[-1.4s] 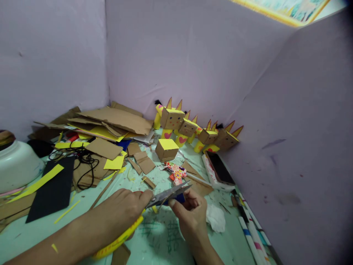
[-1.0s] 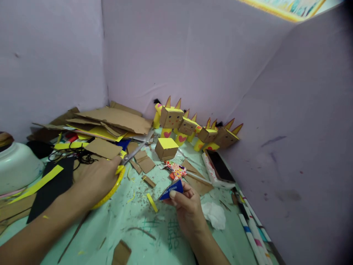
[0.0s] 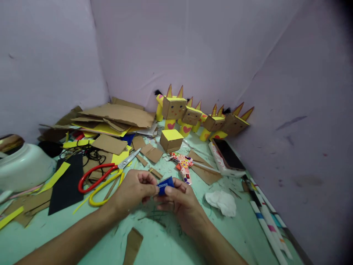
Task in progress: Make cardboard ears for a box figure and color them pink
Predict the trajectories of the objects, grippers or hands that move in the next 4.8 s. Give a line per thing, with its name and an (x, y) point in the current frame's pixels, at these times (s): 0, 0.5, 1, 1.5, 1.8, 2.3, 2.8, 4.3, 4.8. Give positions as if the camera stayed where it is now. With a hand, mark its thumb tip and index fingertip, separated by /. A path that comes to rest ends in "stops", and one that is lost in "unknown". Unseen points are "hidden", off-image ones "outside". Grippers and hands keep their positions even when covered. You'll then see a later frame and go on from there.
cardboard ear triangle with blue printed side: (166, 186) (172, 179) (180, 171) (166, 176) (165, 176) (164, 177) (162, 189) (165, 182) (163, 183)
plain brown cardboard ear triangle: (165, 181) (168, 174) (161, 176) (164, 185) (162, 183) (163, 185) (161, 189) (161, 178) hidden
right hand: (166, 186)/(164, 186) (170, 181)/(169, 180) (178, 172)/(176, 174) (170, 179)/(167, 174) (169, 183)/(164, 175) (163, 190)/(160, 179) (165, 185)/(161, 187) (164, 183)/(165, 187) (163, 185)/(163, 190)

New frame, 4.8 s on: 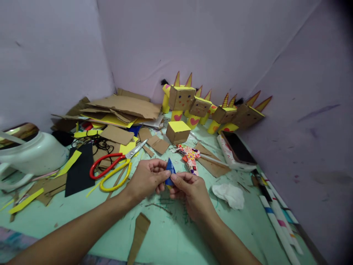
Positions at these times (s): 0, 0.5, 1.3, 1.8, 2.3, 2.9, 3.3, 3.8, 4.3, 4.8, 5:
cardboard ear triangle with blue printed side: (170, 173) (169, 174) (170, 173) (169, 173) (169, 173) (169, 181) (171, 184) (173, 178) (179, 179) stops
left hand: (176, 173)/(169, 170) (171, 170)/(166, 167) (173, 171)/(169, 168) (172, 171)/(167, 168) (173, 173)/(168, 172) (172, 174)/(166, 177) (175, 179)/(171, 181) (173, 174)/(169, 172) (172, 175)/(168, 172) (169, 174)/(165, 175) (170, 175)/(166, 175)
right hand: (170, 175)/(170, 179) (172, 174)/(169, 179) (172, 174)/(170, 177) (172, 173)/(169, 176) (170, 178)/(170, 179) (168, 185)/(171, 186) (169, 183)/(172, 184) (169, 180)/(172, 180) (174, 181)/(174, 180) (171, 181)/(174, 181) (173, 178)/(173, 177)

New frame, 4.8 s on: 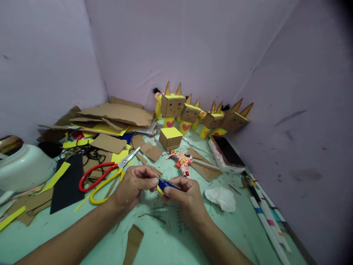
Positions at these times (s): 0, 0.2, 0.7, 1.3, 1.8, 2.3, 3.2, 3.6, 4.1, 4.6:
red and yellow handled scissors: (112, 172) (112, 172) (112, 172) (114, 170) (113, 169) (109, 162) (129, 164) (139, 166) (136, 167) (136, 166)
cardboard ear triangle with blue printed side: (168, 185) (170, 184) (172, 183) (178, 176) (176, 177) (174, 177) (165, 184) (171, 175) hidden hidden
plain brown cardboard ear triangle: (168, 182) (170, 180) (173, 178) (179, 172) (178, 173) (177, 173) (163, 179) (158, 176) (158, 182) (161, 178)
left hand: (161, 182)/(157, 183) (162, 182)/(158, 183) (161, 183)/(160, 187) (111, 178)/(117, 172) (102, 178)/(114, 165) (117, 167)/(116, 157) unknown
right hand: (163, 189)/(166, 188) (165, 186)/(166, 184) (169, 184)/(168, 184) (177, 177)/(176, 175) (175, 179)/(175, 177) (173, 180)/(172, 177) (162, 186)/(159, 182) (171, 175)/(169, 170) (175, 195)/(167, 195) (164, 191)/(158, 181)

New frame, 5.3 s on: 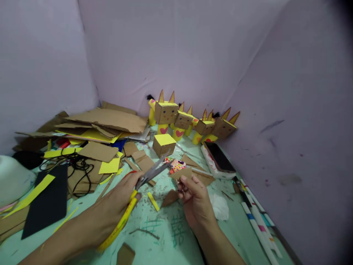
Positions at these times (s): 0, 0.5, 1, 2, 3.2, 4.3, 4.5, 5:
red and yellow handled scissors: (134, 192) (139, 201) (139, 200) (138, 203) (124, 183) (137, 195) (140, 200) (140, 200)
plain brown cardboard ear triangle: (183, 175) (181, 178) (180, 180) (178, 181) (173, 182) (174, 181) (174, 184) (175, 186)
left hand: (141, 190)/(148, 178) (139, 203)/(153, 191) (139, 201)/(154, 188) (130, 202)/(145, 200) (138, 182)/(136, 180) (137, 203)/(150, 184) (136, 207)/(152, 193) (129, 204)/(147, 193)
right hand: (180, 176)/(184, 179) (178, 179)/(178, 178) (175, 181)/(175, 179) (173, 184)/(173, 183) (169, 183)/(172, 184) (173, 183)/(175, 190) (170, 186)/(168, 189) (169, 189)/(169, 197)

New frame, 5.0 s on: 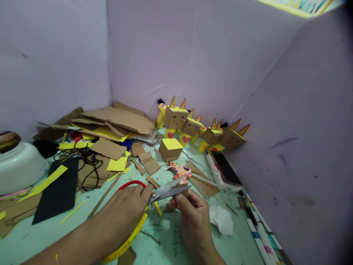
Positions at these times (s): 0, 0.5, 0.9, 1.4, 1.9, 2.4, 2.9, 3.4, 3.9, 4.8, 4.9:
red and yellow handled scissors: (146, 201) (146, 203) (146, 204) (126, 174) (143, 196) (145, 203) (145, 204) (118, 173) (118, 170) (140, 179) (142, 182)
plain brown cardboard ear triangle: (181, 191) (181, 191) (181, 190) (175, 189) (170, 192) (172, 196) (171, 197) (175, 189) (177, 187) (157, 198) (166, 197)
left hand: (135, 203)/(152, 195) (132, 204)/(149, 201) (133, 204)/(147, 205) (127, 176)/(128, 177) (144, 203)/(154, 197) (140, 208)/(151, 206) (132, 210)/(147, 207) (119, 176)/(118, 175) (122, 176)/(117, 175) (159, 183)/(150, 173) (163, 183)/(153, 177)
right hand: (176, 194)/(174, 201) (175, 193)/(173, 196) (176, 192)/(173, 196) (173, 190)/(178, 194) (173, 190)/(168, 192) (170, 196)/(167, 209) (169, 196)/(166, 208) (175, 190)/(179, 190) (179, 189)/(182, 188) (161, 203)/(161, 198) (162, 202)/(164, 202)

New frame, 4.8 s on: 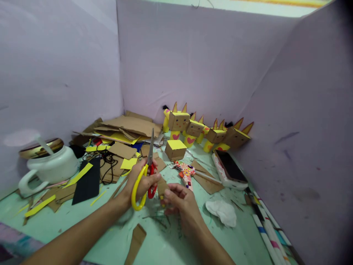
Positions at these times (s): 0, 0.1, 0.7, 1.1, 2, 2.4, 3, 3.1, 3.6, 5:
red and yellow handled scissors: (148, 171) (150, 173) (155, 173) (156, 187) (157, 190) (157, 191) (138, 172) (134, 168) (124, 169) (123, 170)
cardboard ear triangle with blue printed side: (175, 197) (175, 197) (175, 197) (175, 197) (175, 197) (175, 197) (175, 197) (175, 197) (175, 197) (180, 182)
plain brown cardboard ear triangle: (162, 186) (169, 186) (181, 182) (191, 178) (190, 183) (190, 184) (184, 181) (184, 181) (179, 177) (168, 168)
left hand: (163, 174)/(156, 167) (166, 174)/(159, 170) (166, 177)/(164, 176) (159, 195)/(171, 183) (147, 195)/(163, 184) (147, 195)/(163, 184) (138, 172)/(141, 169) (133, 170)/(135, 169) (125, 167)/(127, 166) (168, 173)/(165, 175)
right hand: (165, 189)/(165, 188) (165, 188)/(168, 191) (176, 182)/(178, 182) (185, 178)/(186, 177) (182, 183)/(182, 183) (181, 184)/(182, 187) (180, 181)/(185, 181) (182, 180)/(186, 180) (182, 178)/(185, 179) (178, 183)/(183, 186)

